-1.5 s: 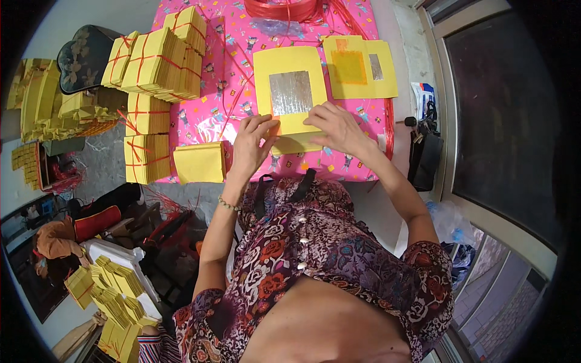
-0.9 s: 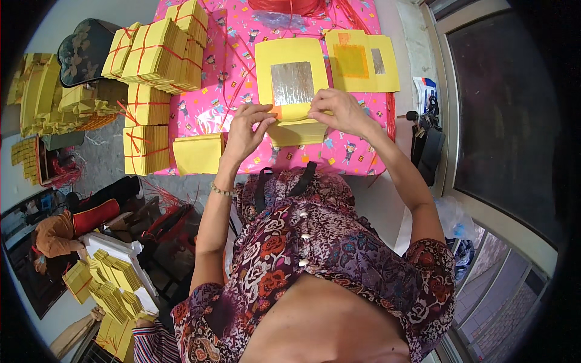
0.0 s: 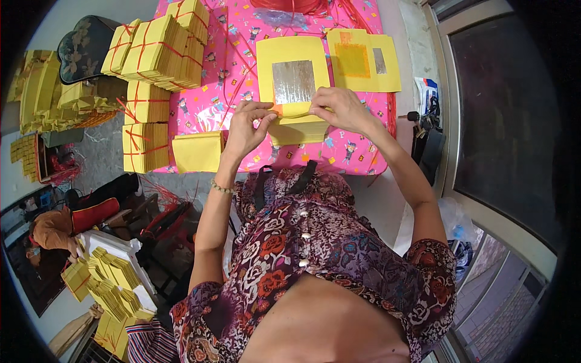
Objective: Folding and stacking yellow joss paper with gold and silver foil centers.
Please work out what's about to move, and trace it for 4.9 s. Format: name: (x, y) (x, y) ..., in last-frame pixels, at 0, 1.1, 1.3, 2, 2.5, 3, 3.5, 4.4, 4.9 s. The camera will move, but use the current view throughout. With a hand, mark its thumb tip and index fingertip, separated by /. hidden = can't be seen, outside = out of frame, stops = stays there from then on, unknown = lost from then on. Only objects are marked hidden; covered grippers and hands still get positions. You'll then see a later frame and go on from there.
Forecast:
yellow joss paper sheets with silver foil: (292, 79) (293, 78) (293, 77) (308, 68) (303, 78) (309, 85) (310, 89) (316, 98) (310, 105)
left hand: (272, 116)/(273, 113) (276, 118)/(275, 108) (280, 119)/(276, 109) (282, 96)/(286, 83) (293, 96)/(280, 69) (296, 78)/(298, 65) (298, 82)/(299, 66) (306, 99)/(296, 72) (302, 98)/(295, 75)
right hand: (313, 112)/(319, 109) (313, 115)/(315, 105) (313, 116)/(311, 107) (315, 88)/(334, 48) (301, 104)/(307, 74) (313, 83)/(313, 69) (312, 87)/(313, 72) (322, 97)/(319, 84) (335, 77)/(328, 78)

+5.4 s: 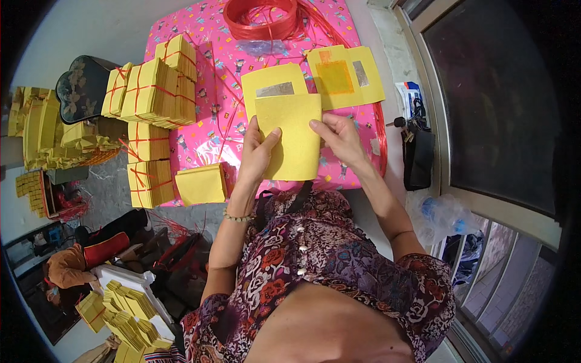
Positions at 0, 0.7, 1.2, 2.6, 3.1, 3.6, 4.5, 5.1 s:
yellow joss paper sheets with silver foil: (289, 136) (302, 131) (314, 143) (334, 123) stops
yellow joss paper sheets with silver foil: (274, 87) (274, 87) (274, 87) (274, 87) (266, 107) (268, 108) (278, 106) (293, 110)
left hand: (281, 129)/(276, 110) (280, 122)/(275, 106) (288, 136)/(283, 119) (267, 155)/(266, 137) (265, 149)/(263, 143) (264, 147)/(262, 143) (266, 125)/(268, 110) (284, 125)/(267, 105)
right hand: (314, 119)/(309, 122) (310, 142)/(306, 142) (324, 136)/(320, 137) (307, 145)/(301, 131) (303, 141)/(304, 137) (303, 139)/(304, 136) (301, 115)/(316, 84) (300, 128)/(297, 101)

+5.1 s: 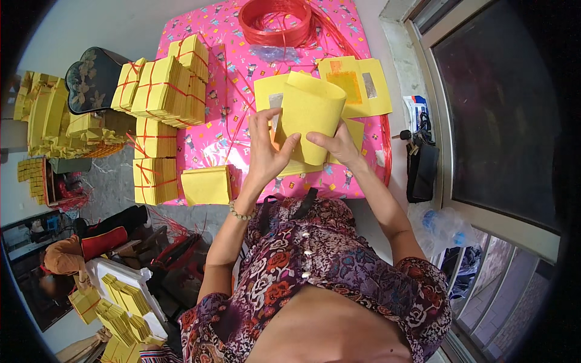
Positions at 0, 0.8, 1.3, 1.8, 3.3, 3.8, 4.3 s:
yellow joss paper sheets with silver foil: (310, 118) (309, 128) (313, 132) (316, 137) (297, 145) (293, 145) (311, 159)
left hand: (294, 132)/(279, 111) (294, 124)/(296, 111) (303, 132)/(296, 112) (305, 142)/(295, 118) (285, 138)/(282, 125) (279, 141)/(275, 126) (298, 151)/(297, 140)
right hand: (310, 136)/(308, 109) (316, 122)/(311, 113) (316, 135)/(317, 118) (320, 143)/(321, 125) (312, 166)/(308, 162) (316, 165)/(316, 164) (328, 157)/(324, 154)

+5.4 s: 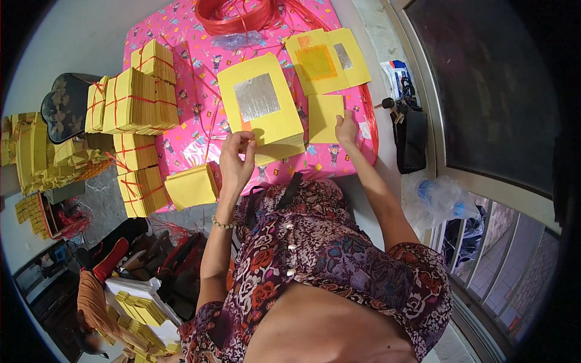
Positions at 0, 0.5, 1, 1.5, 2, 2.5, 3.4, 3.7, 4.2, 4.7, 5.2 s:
yellow joss paper sheets with silver foil: (258, 98) (258, 98) (258, 98) (258, 98) (245, 104) (246, 104) (249, 101) (258, 119) (264, 128) stops
left hand: (253, 142)/(250, 137) (258, 149)/(255, 136) (253, 149)/(253, 136) (251, 148)/(247, 143) (249, 143)/(247, 142) (249, 143)/(247, 142) (247, 128)/(251, 111) (260, 137)/(264, 127) (267, 135)/(250, 106) (266, 124)/(260, 99) (268, 120)/(257, 95)
right hand: (339, 116)/(343, 112) (340, 115)/(345, 111) (328, 106)/(333, 93) (287, 137)/(285, 128) (286, 132)/(287, 128) (285, 132)/(287, 128) (281, 109)/(295, 77) (287, 131)/(283, 85) (281, 124)/(281, 94) (282, 107)/(282, 88) (281, 114)/(285, 88)

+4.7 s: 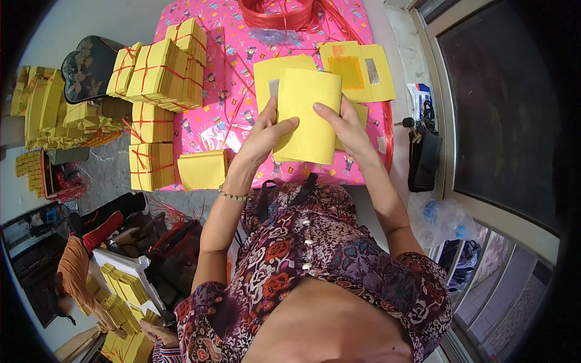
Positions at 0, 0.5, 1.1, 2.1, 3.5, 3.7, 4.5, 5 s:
yellow joss paper sheets with silver foil: (308, 116) (309, 120) (319, 124) (312, 120) (302, 124) (297, 115) (304, 118) (307, 129)
left hand: (298, 118)/(295, 94) (301, 115)/(292, 90) (309, 125)/(296, 96) (305, 113)/(300, 97) (289, 122)/(284, 106) (286, 117)/(280, 105) (295, 114)/(287, 95) (297, 121)/(288, 94)
right hand: (316, 105)/(317, 88) (314, 111)/(320, 88) (327, 122)/(332, 100) (324, 103)/(318, 96) (337, 107)/(338, 91) (322, 111)/(323, 95) (329, 119)/(328, 101) (325, 128)/(319, 121)

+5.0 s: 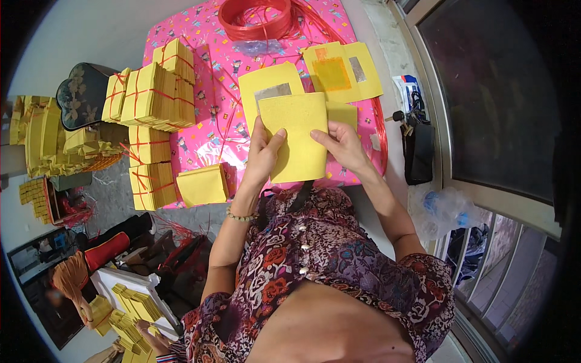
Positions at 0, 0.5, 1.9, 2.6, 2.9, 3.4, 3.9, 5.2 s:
yellow joss paper sheets with silver foil: (295, 137) (288, 133) (346, 126) (339, 129) (336, 128) (338, 129) (337, 128) (343, 117)
left hand: (284, 130)/(273, 105) (279, 127)/(271, 108) (280, 133)/(276, 122) (275, 137)/(272, 129) (277, 139)/(274, 130) (275, 138)/(272, 130) (268, 154)/(261, 135) (260, 148)/(260, 145)
right hand: (312, 134)/(306, 128) (311, 152)/(306, 150) (360, 123)/(358, 124) (351, 125)/(351, 126) (347, 125)/(349, 127) (350, 125)/(354, 125) (345, 118)/(352, 109) (304, 135)/(305, 133)

